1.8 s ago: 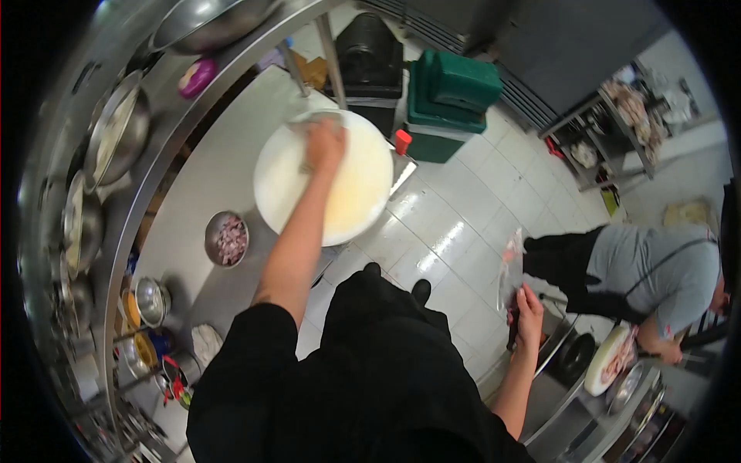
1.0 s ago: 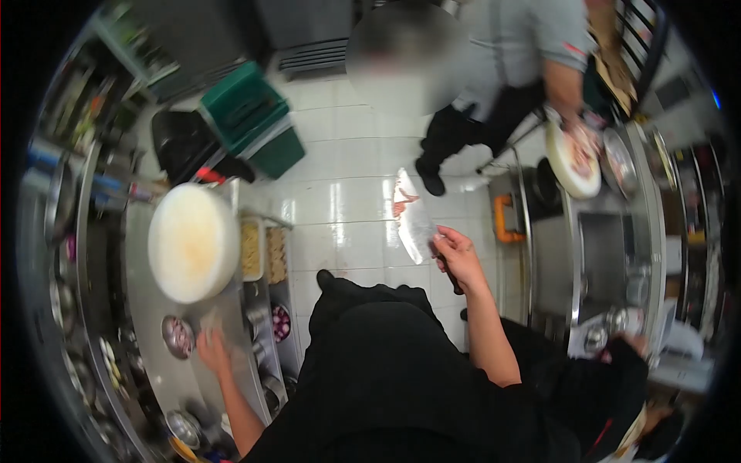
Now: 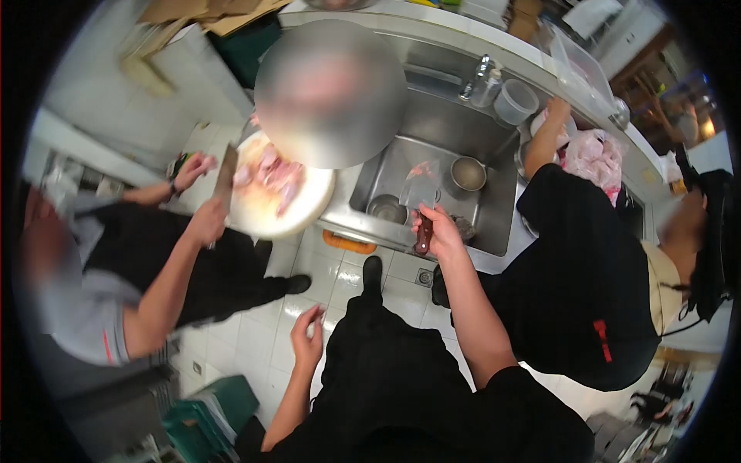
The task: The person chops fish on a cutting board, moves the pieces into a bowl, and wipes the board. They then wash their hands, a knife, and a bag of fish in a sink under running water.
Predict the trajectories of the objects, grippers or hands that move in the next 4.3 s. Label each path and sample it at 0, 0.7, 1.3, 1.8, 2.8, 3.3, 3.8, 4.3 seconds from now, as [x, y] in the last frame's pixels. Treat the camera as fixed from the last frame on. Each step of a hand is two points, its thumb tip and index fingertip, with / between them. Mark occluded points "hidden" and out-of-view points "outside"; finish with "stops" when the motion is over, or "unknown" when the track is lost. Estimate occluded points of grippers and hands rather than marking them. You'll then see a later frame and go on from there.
cleaver with brown wooden handle: [423, 194] [432, 157] [445, 130] [443, 128] [442, 121] [450, 117] [457, 122] [467, 125]
left hand: [318, 318]/[317, 306] [463, 114]/[473, 92] [432, 133]/[428, 125] [451, 137]/[450, 146] [437, 121]/[444, 134] [450, 117]/[449, 121] [459, 125]/[455, 130] [421, 104]/[419, 107]
right hand: [421, 204]/[422, 205] [431, 163]/[430, 165] [456, 140]/[455, 141] [451, 155]/[451, 142] [455, 136]/[460, 137] [453, 136]/[463, 139] [461, 142]/[471, 143] [470, 149]/[481, 155]

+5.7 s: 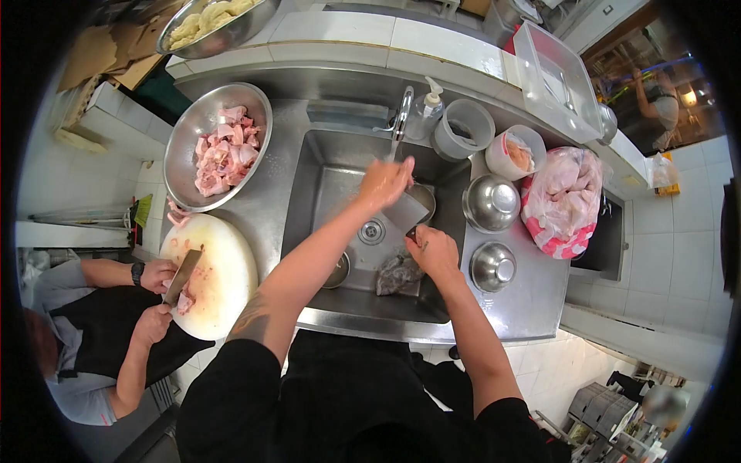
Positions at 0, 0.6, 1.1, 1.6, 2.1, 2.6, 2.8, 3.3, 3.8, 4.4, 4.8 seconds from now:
cleaver with brown wooden handle: [404, 211] [409, 220] [401, 221] [392, 207] [414, 212] [408, 215] [409, 235] [409, 221] [405, 213] [393, 187] [356, 172]
left hand: [411, 164]/[406, 183] [414, 192]/[419, 173] [402, 138]/[405, 140] [421, 178]/[420, 156] [384, 165]/[381, 150] [412, 146]/[422, 149] [434, 189]/[430, 162] [393, 148]/[390, 138] [421, 152]/[419, 157] [365, 175]/[351, 167] [374, 180]/[376, 183]
right hand: [411, 241]/[421, 240] [409, 252]/[423, 256] [407, 253]/[416, 246] [405, 213]/[392, 221] [425, 243]/[415, 251] [416, 235]/[407, 245] [416, 233]/[405, 242] [428, 255]/[420, 270] [419, 228]/[406, 235] [403, 214]/[398, 215] [387, 176]/[391, 165]

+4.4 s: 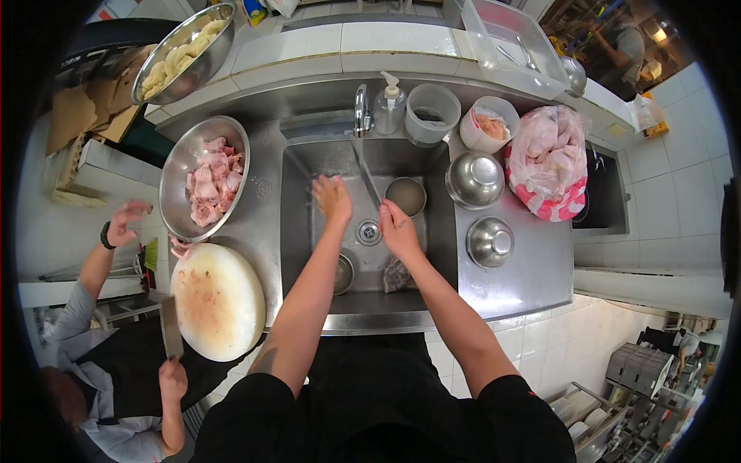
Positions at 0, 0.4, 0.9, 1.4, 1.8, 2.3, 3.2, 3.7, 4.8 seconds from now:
cleaver with brown wooden handle: [369, 182] [335, 176] [330, 169] [342, 161] [385, 205] [419, 262] [497, 263] [487, 260] [538, 278]
clear plastic bag of grey seafood: [396, 274] [396, 274] [396, 274] [396, 274] [396, 274] [396, 274] [413, 266] [412, 271] [499, 256]
left hand: [343, 177]/[330, 173] [355, 180]/[358, 183] [353, 171]/[359, 173] [357, 171]/[352, 176] [355, 179]/[353, 182] [375, 134]/[363, 120] [404, 249]/[390, 251] [410, 262]/[404, 261] [503, 239]/[494, 236]
right hand: [383, 205]/[380, 208] [362, 173]/[364, 161] [356, 172]/[366, 173] [366, 196]/[375, 194] [397, 245]/[408, 244] [435, 301]/[442, 298] [503, 308]/[510, 313] [503, 299]/[504, 310] [537, 307]/[532, 305]

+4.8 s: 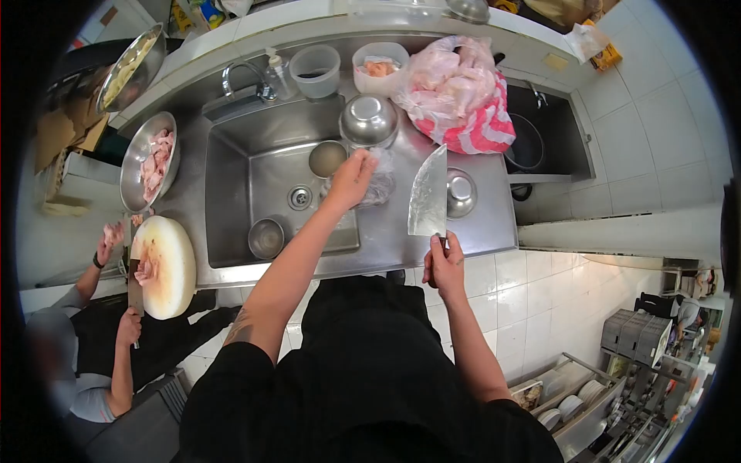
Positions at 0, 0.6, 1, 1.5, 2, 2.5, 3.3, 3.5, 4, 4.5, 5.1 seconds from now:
cleaver with brown wooden handle: [430, 203] [420, 207] [403, 202] [446, 219] [452, 203] [426, 194] [389, 201] [394, 199] [413, 196] [422, 205] [422, 205]
clear plastic bag of grey seafood: [370, 181] [401, 197] [402, 189] [389, 192] [388, 190] [372, 205] [280, 216] [283, 220] [370, 208] [379, 214] [379, 214]
left hand: [374, 162]/[368, 163] [391, 192]/[385, 188] [392, 192]/[387, 188] [360, 191]/[348, 186] [382, 202]/[364, 178] [364, 211]/[362, 199] [269, 222]/[276, 219] [275, 227]/[280, 223] [365, 222]/[357, 214] [334, 266]/[313, 251] [247, 430]/[241, 430]
right hand: [434, 237]/[431, 237] [433, 239]/[434, 244] [421, 232]/[426, 235] [459, 258]/[455, 253] [462, 247]/[459, 241] [439, 240]/[440, 228] [400, 246]/[401, 226] [410, 240]/[411, 222] [424, 236]/[429, 216] [405, 282]/[405, 267] [371, 314]/[369, 307]

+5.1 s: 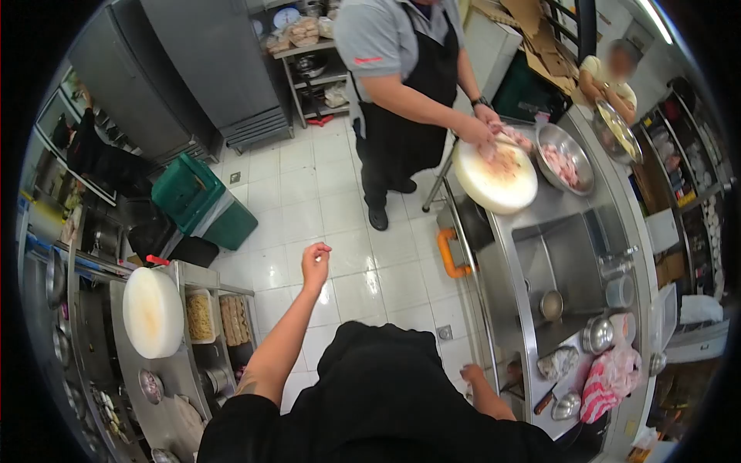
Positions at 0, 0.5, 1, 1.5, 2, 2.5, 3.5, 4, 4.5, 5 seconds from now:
medium steel mixing bowl: hidden hidden [306, 61] [306, 61] hidden hidden [338, 56] [320, 101] [353, 192] [441, 318]
left hand: [327, 252]/[326, 244] [247, 240]/[246, 228] [261, 268]/[251, 270] [260, 86]/[260, 86] [264, 111]/[264, 112] [299, 78]/[298, 80] [297, 74]/[298, 78] [286, 105]/[284, 108] [282, 134]/[285, 132] [389, 226]/[390, 225]
right hand: [459, 371]/[461, 367] [414, 279]/[418, 282] [299, 122]/[301, 121] [334, 99]/[337, 101] [320, 63]/[321, 62] [317, 58]/[318, 58] [332, 59]/[333, 61] [316, 107]/[314, 113] [338, 203]/[331, 207] [419, 332]/[408, 334]

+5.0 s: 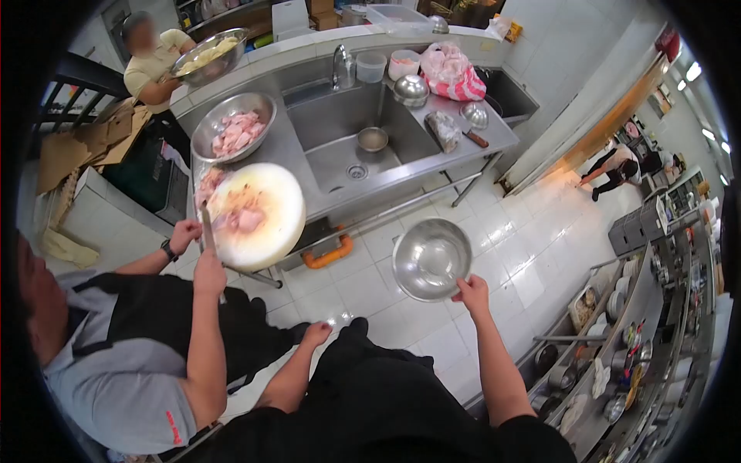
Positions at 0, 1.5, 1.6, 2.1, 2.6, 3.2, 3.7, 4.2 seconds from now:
clear plastic bag of grey seafood: [443, 130] [436, 119] [436, 119] [439, 120] [447, 128] [409, 131] [344, 142] [346, 136]
medium steel mixing bowl: [432, 259] [359, 180] [358, 177] [346, 167] stops
left hand: [331, 328]/[328, 326] [344, 189]/[343, 191] [343, 184]/[341, 188] [339, 168]/[332, 176] [439, 111]/[427, 107] [396, 125]/[390, 131] [330, 141]/[323, 153] [327, 143]/[335, 141]
right hand: [457, 279]/[461, 288] [437, 136]/[443, 111] [438, 137]/[443, 111] [445, 141]/[446, 112] [456, 145]/[453, 119] [421, 145]/[411, 122] [356, 132]/[357, 130] [354, 112]/[353, 121]

